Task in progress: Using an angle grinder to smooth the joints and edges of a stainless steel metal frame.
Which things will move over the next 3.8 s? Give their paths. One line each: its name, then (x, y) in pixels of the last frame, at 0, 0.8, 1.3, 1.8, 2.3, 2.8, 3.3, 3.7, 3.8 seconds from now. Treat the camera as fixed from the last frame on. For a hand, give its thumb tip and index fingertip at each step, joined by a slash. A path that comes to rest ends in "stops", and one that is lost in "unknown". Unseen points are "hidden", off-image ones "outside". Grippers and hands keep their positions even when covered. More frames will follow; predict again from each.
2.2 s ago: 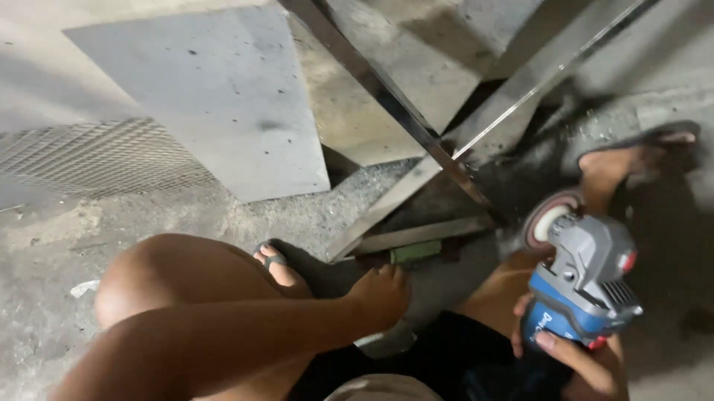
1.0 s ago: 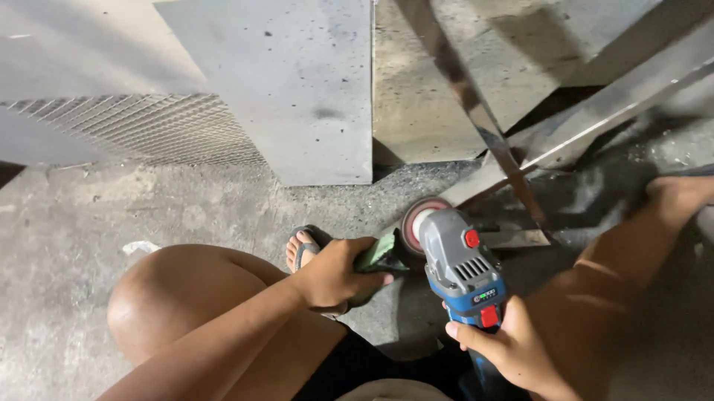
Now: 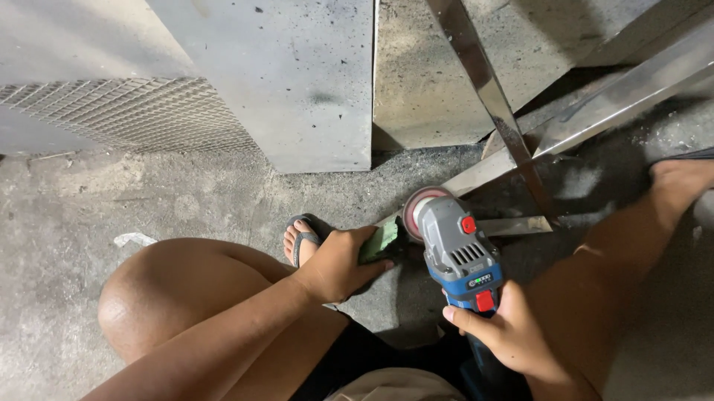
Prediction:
blue and grey cordless angle grinder: (464, 274) (460, 273) (457, 275) (461, 275) (468, 274) (569, 301) (591, 299) (597, 310) (605, 314)
green polishing compound bar: (378, 242) (379, 249) (377, 242) (380, 244) (388, 259) (421, 253) (444, 249) (460, 246) (449, 256)
left hand: (385, 267)/(376, 253) (386, 276)/(379, 258) (387, 270)/(377, 254) (389, 273)/(382, 255) (386, 285)/(388, 259) (422, 273)/(427, 261) (444, 246)/(449, 231) (439, 260)/(453, 232) (433, 280)/(450, 249)
right hand: (451, 316)/(449, 295) (449, 317)/(448, 301) (447, 321)/(450, 306) (449, 320)/(448, 300) (454, 319)/(452, 297) (539, 340)/(545, 296) (556, 338)/(567, 282) (563, 352)/(567, 301) (567, 358)/(575, 307)

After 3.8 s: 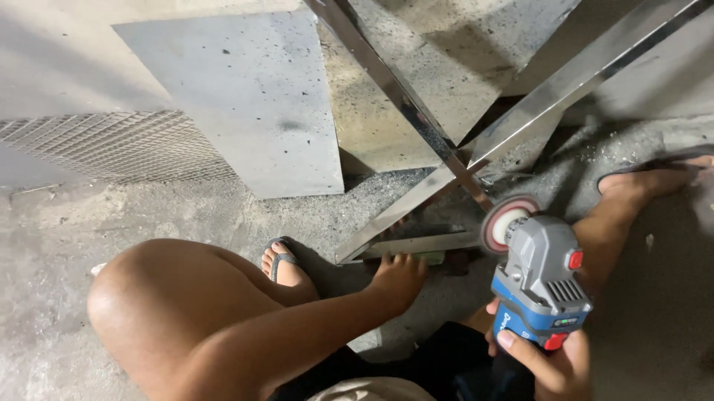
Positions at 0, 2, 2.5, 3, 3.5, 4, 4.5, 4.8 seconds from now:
blue and grey cordless angle grinder: (535, 299) hidden (497, 270) (406, 211) (350, 175) (353, 177) (341, 152) (335, 136)
left hand: (405, 288)/(419, 257) (385, 300)/(374, 299) (341, 328)/(377, 303) (321, 298)/(346, 273) (325, 276)/(327, 237) (315, 269)/(327, 248) (313, 273)/(321, 226) (303, 266)/(319, 212)

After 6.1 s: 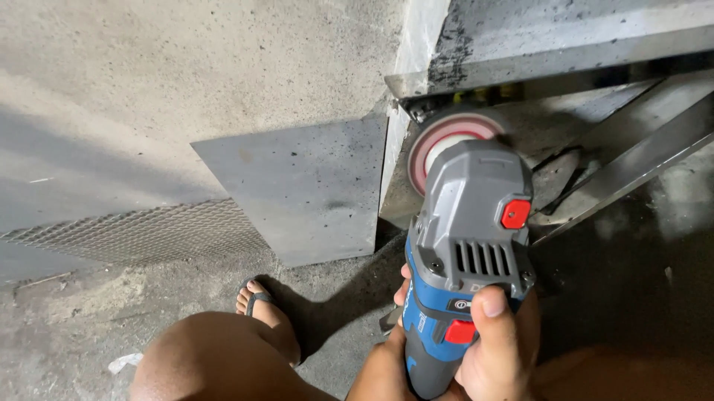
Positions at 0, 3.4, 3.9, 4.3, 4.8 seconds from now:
blue and grey cordless angle grinder: (460, 262) hidden hidden hidden outside

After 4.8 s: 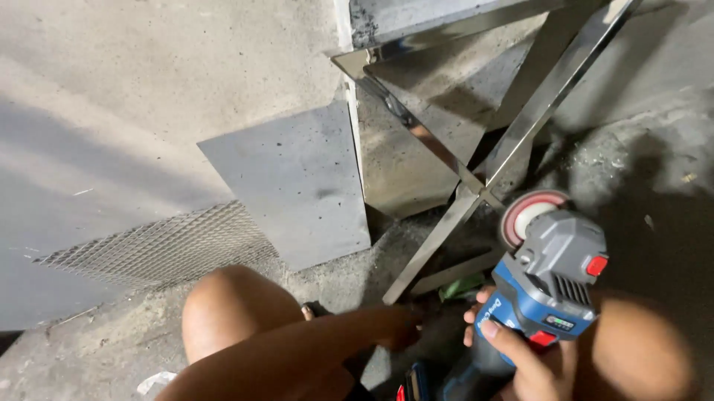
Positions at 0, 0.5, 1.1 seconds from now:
blue and grey cordless angle grinder: (535, 299) (469, 229) (436, 204)
left hand: (421, 326)/(413, 329) (420, 354)/(435, 299) (406, 300)/(412, 270)
right hand: (488, 334)/(513, 282) (423, 256)/(463, 221) (388, 222)/(472, 168)

